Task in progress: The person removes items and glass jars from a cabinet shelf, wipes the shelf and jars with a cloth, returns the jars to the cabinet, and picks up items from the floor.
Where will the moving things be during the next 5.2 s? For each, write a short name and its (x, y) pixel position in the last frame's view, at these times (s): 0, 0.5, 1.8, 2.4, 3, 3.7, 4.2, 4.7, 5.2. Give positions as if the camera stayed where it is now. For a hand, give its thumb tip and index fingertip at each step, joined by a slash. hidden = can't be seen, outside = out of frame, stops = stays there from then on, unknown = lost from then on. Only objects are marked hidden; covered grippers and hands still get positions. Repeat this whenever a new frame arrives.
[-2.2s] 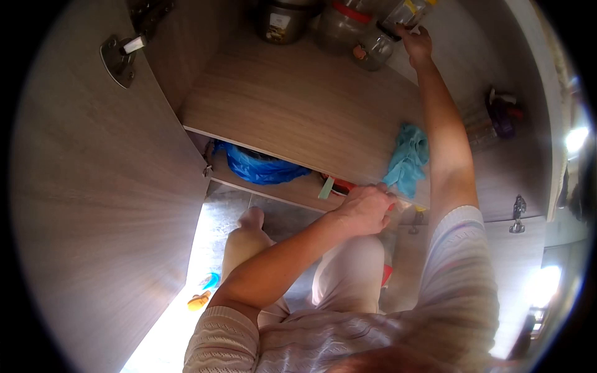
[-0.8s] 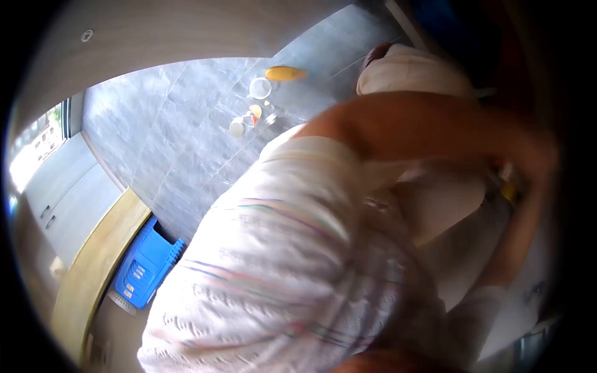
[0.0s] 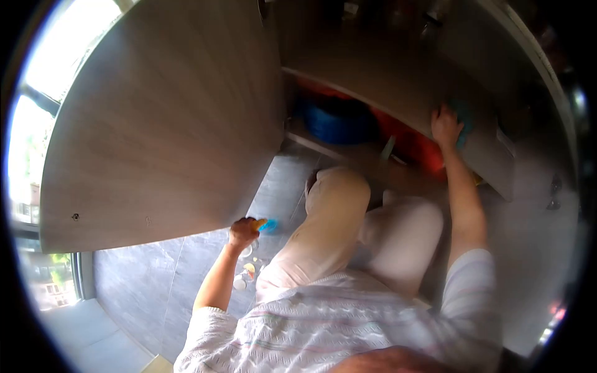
blue spray bottle with yellow nozzle: (265, 226) (293, 177) (293, 23) (288, 28) (290, 21) (308, 19) (292, 5) (293, 7) (293, 10)
left hand: (257, 232)/(255, 224) (276, 177)/(271, 164) outside outside outside (331, 21)/(326, 15) (310, 27)/(310, 15) (305, 30)/(307, 19) (303, 30)/(307, 19)

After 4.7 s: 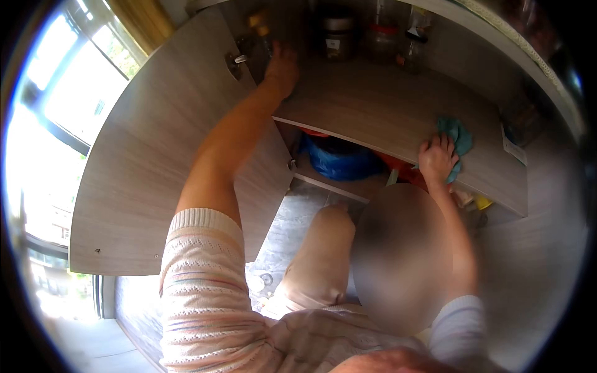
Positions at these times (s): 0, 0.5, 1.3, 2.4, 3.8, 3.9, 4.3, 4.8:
small silver-lidded jar with blue label: hidden hidden hidden (289, 295) (289, 295) (289, 295) (285, 292) (270, 296)
left hand: (286, 78)/(288, 65) (285, 77)/(288, 65) (296, 76)/(296, 66) (253, 308)/(248, 302) (277, 282)/(264, 285) (280, 279)/(267, 283) (277, 274)/(280, 277) (268, 272)/(287, 283)
right hand: (428, 143)/(436, 137) (428, 142)/(435, 136) (429, 142)/(435, 137) (456, 118)/(465, 123) (473, 110)/(480, 108) (473, 108)/(481, 105) (474, 99)/(480, 93) (454, 108)/(463, 99)

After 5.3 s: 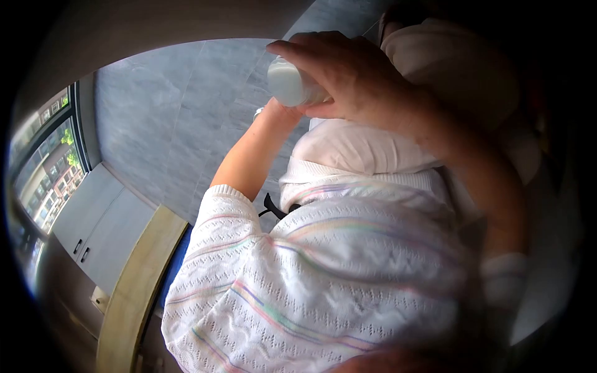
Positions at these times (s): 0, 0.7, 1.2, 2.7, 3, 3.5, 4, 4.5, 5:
small silver-lidded jar with blue label: (300, 82) (354, 13) (368, 10) (541, 74) (542, 84) (549, 94) hidden hidden hidden
small silver-lidded jar with red cup label: hidden (273, 114) (328, 78) (527, 27) (525, 31) (519, 22) hidden hidden hidden
left hand: (324, 61)/(333, 53) (273, 121)/(262, 106) (283, 75)/(304, 25) unknown
right hand: (309, 100)/(283, 50) outside outside unknown

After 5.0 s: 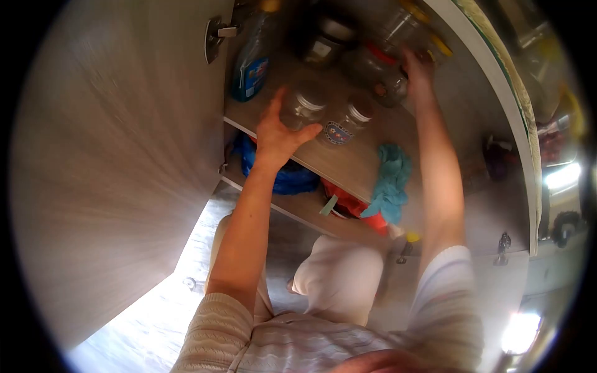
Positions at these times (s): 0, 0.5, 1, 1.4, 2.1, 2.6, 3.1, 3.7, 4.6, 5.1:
clear jar with yellow lid: (403, 26) (402, 25) (414, 59) (422, 135) (436, 153) stops
large clear plastic jar: (370, 67) (370, 67) (370, 67) (370, 67) (370, 67) (372, 72) (393, 89) (376, 206) (355, 203) (350, 195)
red screw-on jar lid: (382, 53) (382, 53) (382, 53) (382, 53) (378, 49) (380, 52) (406, 73) (417, 227) (407, 224) (395, 205)
left hand: (313, 127)/(282, 89) (312, 130)/(276, 88) (311, 131)/(274, 87) (305, 128)/(269, 92) (300, 128)/(275, 89) (305, 126)/(273, 88) (276, 114)/(262, 99) (367, 212)/(356, 166) (330, 170)/(348, 190) (322, 164)/(341, 181)
right hand: (397, 44)/(413, 47) (385, 25)/(419, 39) (403, 70)/(428, 60) (413, 140)/(428, 133) (378, 42)/(389, 37) (366, 57)/(374, 39) (399, 80)/(427, 56) (424, 218)/(422, 197) (401, 250)/(419, 191) (399, 235)/(428, 167)

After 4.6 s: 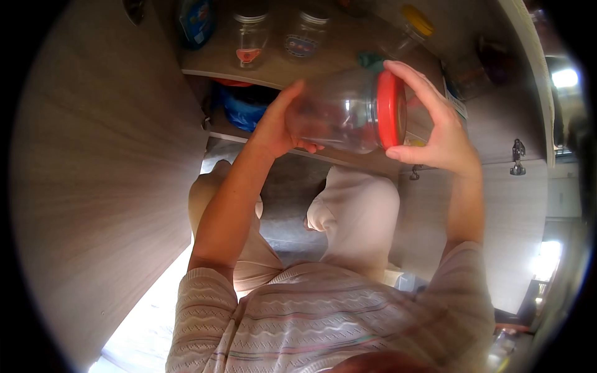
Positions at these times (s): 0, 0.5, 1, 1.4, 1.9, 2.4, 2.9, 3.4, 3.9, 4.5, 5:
small silver-lidded jar with blue label: (306, 35) (306, 35) (306, 35) (306, 35) (306, 35) (305, 33) (404, 43) (330, 80) (319, 72) (320, 72) (331, 87)
large clear plastic jar: (338, 111) (328, 103) (323, 118) (324, 105) (331, 111) (337, 96) (319, 78) (319, 78) (317, 69) (316, 67) (323, 78)
red screw-on jar lid: (392, 110) (379, 102) (377, 122) (373, 107) (367, 59) hidden hidden hidden hidden hidden (357, 44)
left hand: (294, 79)/(324, 98) (282, 75)/(313, 90) (281, 77)/(319, 96) (275, 77)/(306, 87) (267, 74)/(315, 84) (268, 72)/(317, 87) (261, 70)/(295, 75) (263, 67)/(311, 77) (254, 69)/(303, 73) (258, 67)/(306, 72) (274, 68)/(324, 81)
right hand: (395, 146)/(394, 67) (385, 125)/(400, 43) (395, 162)/(367, 100) (366, 154)/(384, 55) (359, 79)/(361, 37) (307, 32)/outside (436, 43)/(433, 10) (373, 58)/(358, 33) (347, 66)/(347, 36) (351, 53)/(351, 32) (368, 81)/(346, 15)

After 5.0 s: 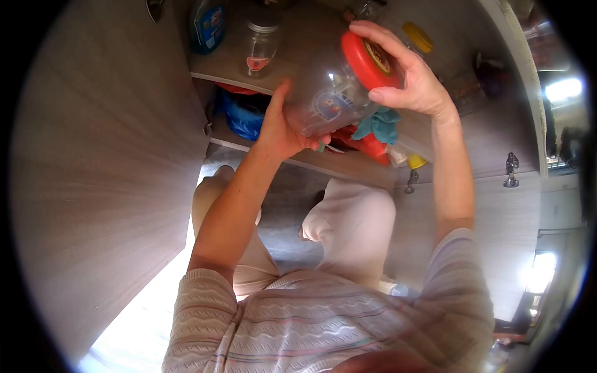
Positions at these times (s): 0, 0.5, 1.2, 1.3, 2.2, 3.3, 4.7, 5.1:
small silver-lidded jar with blue label: (336, 99) (341, 89) (333, 148) (339, 129) (350, 119) (352, 103) (344, 103) hidden
large clear plastic jar: (331, 90) (335, 84) (335, 145) (344, 118) (351, 109) (347, 95) (338, 94) (333, 25)
red screw-on jar lid: (371, 62) (370, 47) (387, 150) (396, 106) (410, 100) (392, 76) (384, 80) (352, 4)
left hand: (284, 78)/(330, 93) (281, 78)/(318, 82) (323, 103)/(349, 111) (310, 93)/(347, 104) (310, 83)/(349, 99) (301, 79)/(339, 94) (291, 75)/(321, 85) (314, 89)/(320, 89)
right hand: (373, 95)/(357, 33) (361, 60)/(363, 27) (384, 176)/(359, 138) (384, 145)/(376, 82) (395, 151)/(399, 67) (408, 121)/(398, 45) (387, 96)/(379, 49) (338, 9)/outside

